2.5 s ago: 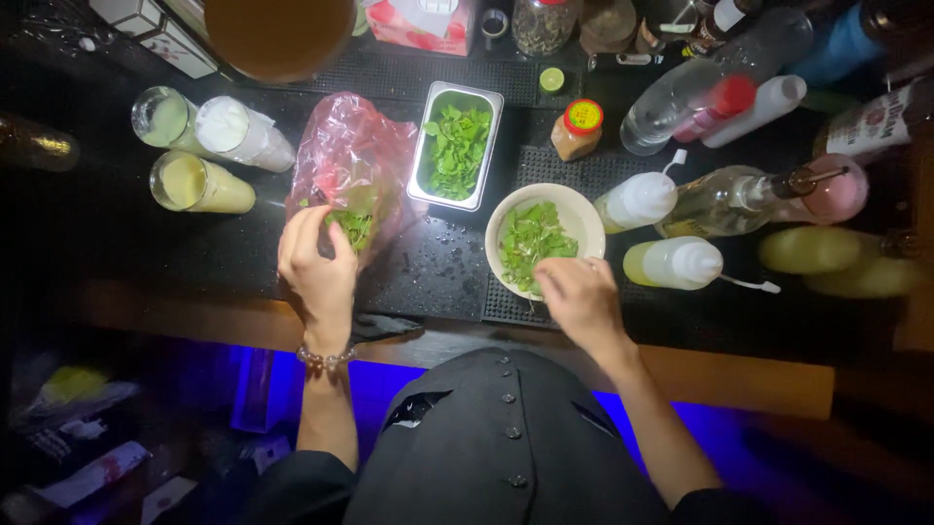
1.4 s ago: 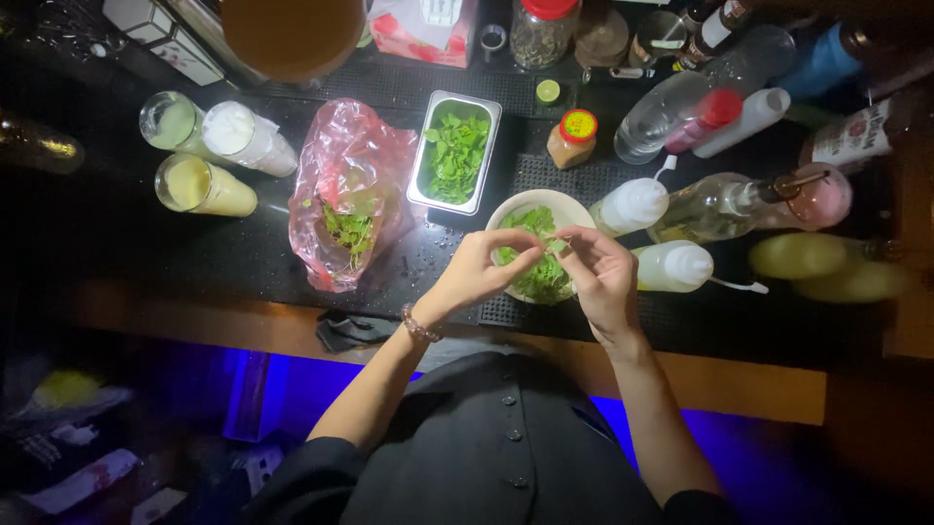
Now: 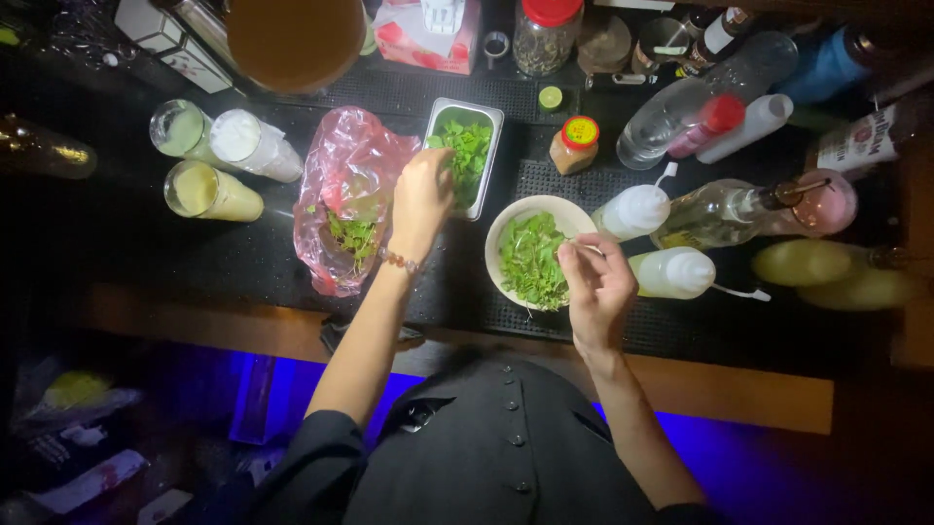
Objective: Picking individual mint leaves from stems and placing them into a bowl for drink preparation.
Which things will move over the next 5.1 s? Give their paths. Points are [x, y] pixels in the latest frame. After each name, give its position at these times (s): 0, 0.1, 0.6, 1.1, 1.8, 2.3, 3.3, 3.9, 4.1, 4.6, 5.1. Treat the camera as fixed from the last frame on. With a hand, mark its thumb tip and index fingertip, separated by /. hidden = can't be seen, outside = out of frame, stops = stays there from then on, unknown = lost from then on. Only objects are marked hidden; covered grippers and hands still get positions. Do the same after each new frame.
green mint sprig: [581, 246] [575, 249] [341, 231] [332, 221] hidden hidden hidden hidden hidden hidden hidden
green mint sprig: hidden hidden hidden [553, 271] [551, 261] [562, 251] [599, 253] hidden hidden hidden hidden
left hand: [445, 176]/[453, 152] [464, 188]/[469, 164] [349, 235]/[352, 231] [332, 231]/[331, 219] [524, 278]/[526, 262] [550, 258]/[557, 243] [466, 182]/[457, 155] [440, 260]/[440, 253] [340, 226]/[336, 212] [464, 251]/[460, 250] [559, 258]/[566, 246]
right hand: [561, 246]/[574, 237] [554, 249]/[568, 241] [569, 268]/[572, 263] [562, 266]/[559, 267] [584, 252]/[580, 249] [601, 249]/[592, 249] [626, 252]/[620, 243] [540, 272]/[537, 265] [534, 288]/[530, 269] [571, 252]/[584, 236] [604, 246]/[607, 237]

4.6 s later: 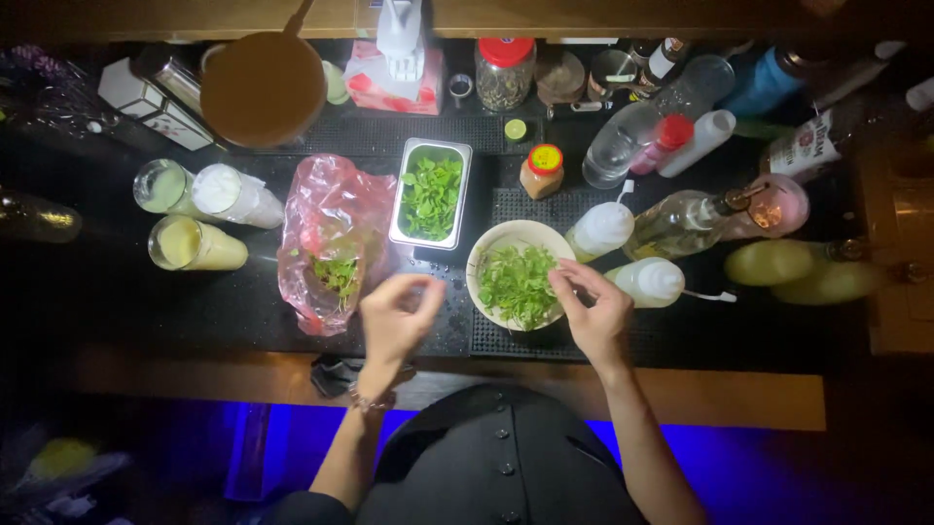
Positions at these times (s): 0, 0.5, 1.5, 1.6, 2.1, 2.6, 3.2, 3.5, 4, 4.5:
green mint sprig: hidden hidden [510, 271] [513, 275] [523, 279] [529, 284] [564, 269] [564, 281] [516, 279] [325, 283]
left hand: [443, 286]/[439, 285] [534, 285]/[539, 273] [500, 285]/[494, 269] [505, 289]/[502, 272] [518, 288]/[515, 279] [525, 290]/[525, 286] [466, 243]/[470, 242] [410, 195]/[409, 190] [485, 267]/[503, 256] [339, 285]/[338, 276]
right hand: [546, 278]/[557, 261] [575, 271]/[577, 261] [538, 287]/[555, 247] [526, 287]/[525, 255] [533, 288]/[527, 282] [536, 286]/[535, 283] [578, 260]/[569, 253] [573, 266]/[562, 260] [522, 284]/[523, 261] [558, 296]/[562, 286]

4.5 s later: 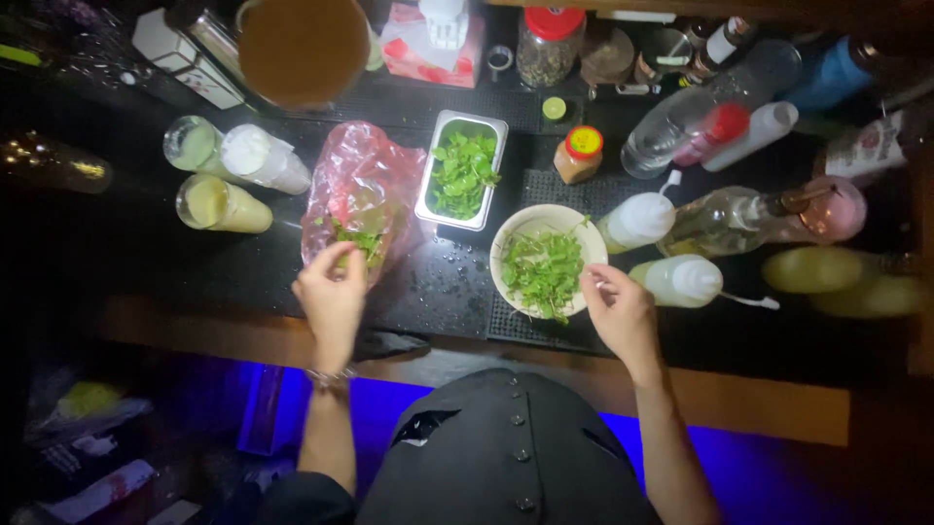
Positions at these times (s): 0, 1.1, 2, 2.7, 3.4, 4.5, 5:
green mint sprig: hidden [547, 282] [548, 277] [556, 280] [550, 289] [351, 244] hidden
left hand: [361, 254]/[361, 245] [524, 284]/[520, 286] [529, 262]/[534, 256] [543, 281]/[548, 278] [476, 195]/[455, 170] [350, 242]/[353, 242] [539, 260]/[540, 252]
right hand: [584, 282]/[589, 271] [570, 291]/[570, 288] [555, 295]/[556, 291] [562, 288]/[559, 280] [544, 288]/[547, 282] [528, 255]/[529, 252] [560, 270]/[554, 262]

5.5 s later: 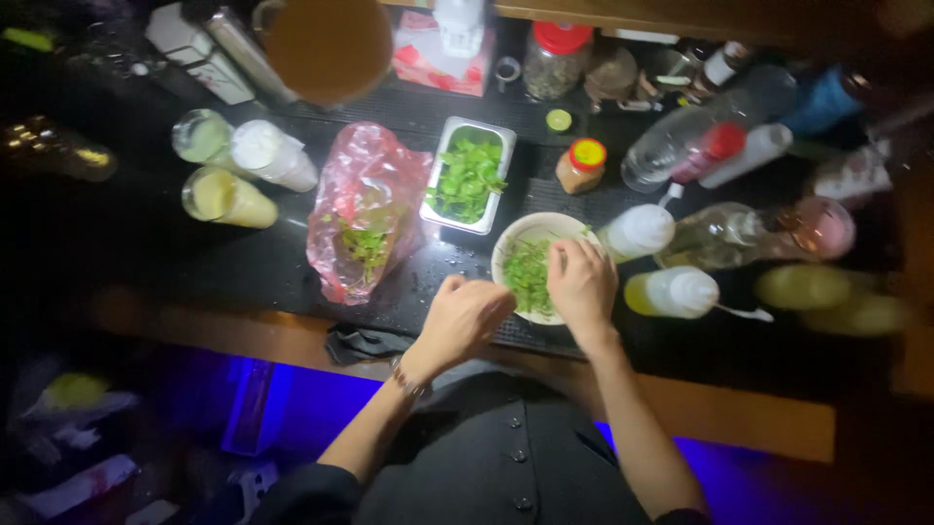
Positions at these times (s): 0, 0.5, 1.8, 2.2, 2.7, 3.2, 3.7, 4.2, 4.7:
green mint sprig: hidden hidden [560, 280] [551, 276] [553, 283] [559, 286] [539, 289] [377, 252] [352, 238]
left hand: [509, 306]/[506, 309] [349, 234]/[348, 227] [563, 286]/[561, 267] [529, 257]/[534, 254] [545, 274]/[540, 250] [548, 288]/[547, 272] [547, 290]/[540, 277] [395, 260]/[383, 258] [349, 244]/[349, 230]
right hand: [554, 251]/[555, 250] [498, 176]/[501, 160] [563, 290]/[564, 274] [571, 288]/[571, 274] [559, 296]/[567, 279] [575, 289]/[568, 274] [552, 294]/[546, 286] [507, 214]/[517, 200] [578, 232]/[556, 221]

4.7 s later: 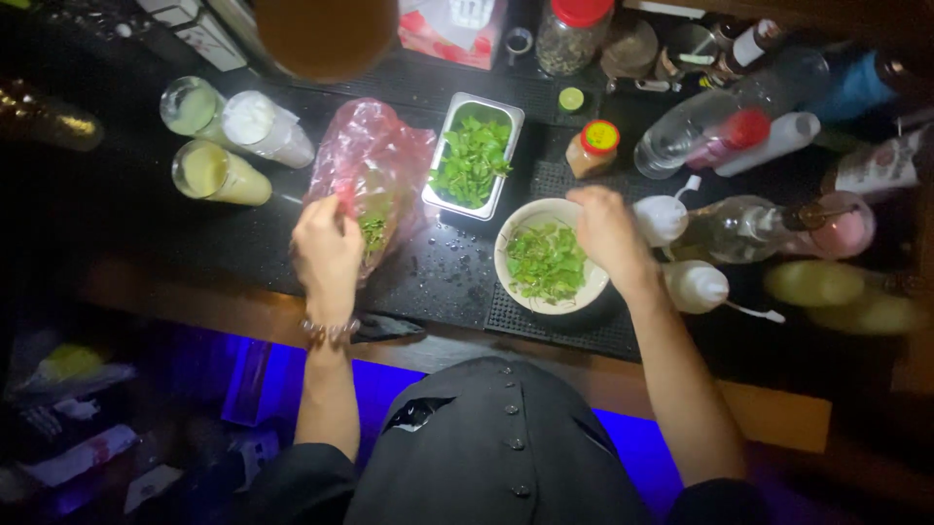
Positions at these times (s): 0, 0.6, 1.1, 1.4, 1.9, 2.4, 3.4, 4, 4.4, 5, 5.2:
leafy mint sprig: hidden [558, 264] [575, 269] [583, 266] [575, 269] [573, 270] [578, 269] [559, 272] [538, 269] [533, 281] [534, 281]
left hand: [347, 220]/[347, 205] [526, 289]/[537, 254] [541, 273]/[552, 262] [558, 289]/[570, 254] [561, 276]/[564, 266] [542, 267]/[561, 247] [576, 261]/[574, 244] [573, 282]/[559, 251] [563, 290]/[546, 254] [538, 256]/[541, 249] [535, 251]/[541, 246]
right hand: [587, 213]/[565, 201] [582, 275]/[574, 261] [603, 281]/[607, 265] [606, 272]/[611, 259] [618, 258]/[612, 251] [624, 263]/[621, 256] [623, 263]/[613, 256] [575, 284]/[577, 276] [617, 249]/[607, 257] [571, 217]/[577, 207] [545, 296]/[551, 271]

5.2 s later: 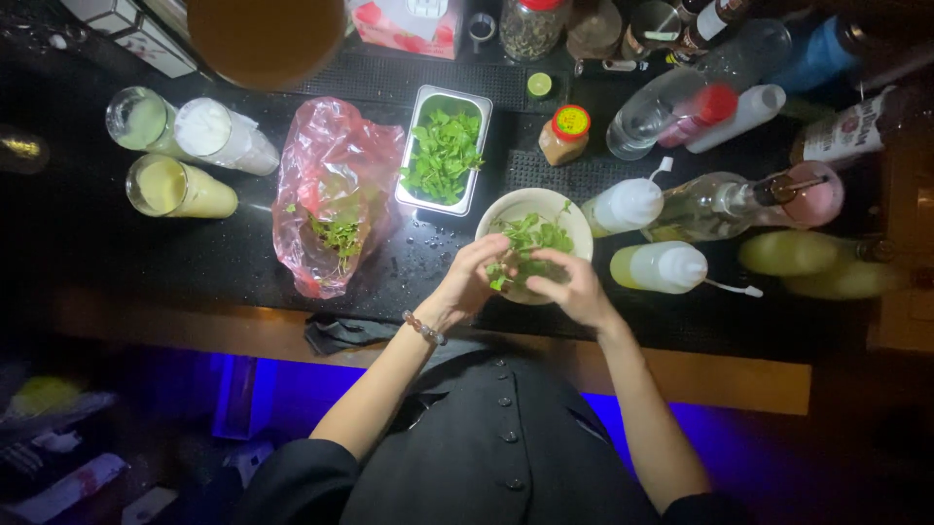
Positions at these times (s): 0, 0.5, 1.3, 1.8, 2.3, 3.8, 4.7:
leafy mint sprig: [506, 268] [510, 269] [524, 250] [467, 237] [476, 254] [524, 255] [514, 266]
left hand: [505, 238]/[512, 233] [512, 249]/[513, 235] [532, 263]/[520, 235] [497, 259]/[480, 239] [486, 243]/[480, 222] [522, 268]/[529, 270] [505, 230]/[507, 239]
right hand: [518, 283]/[522, 256] [517, 286]/[520, 272] [542, 270]/[542, 261] [525, 217]/[524, 209] [494, 237]/[493, 218] [563, 205]/[557, 228] [526, 263]/[523, 252]

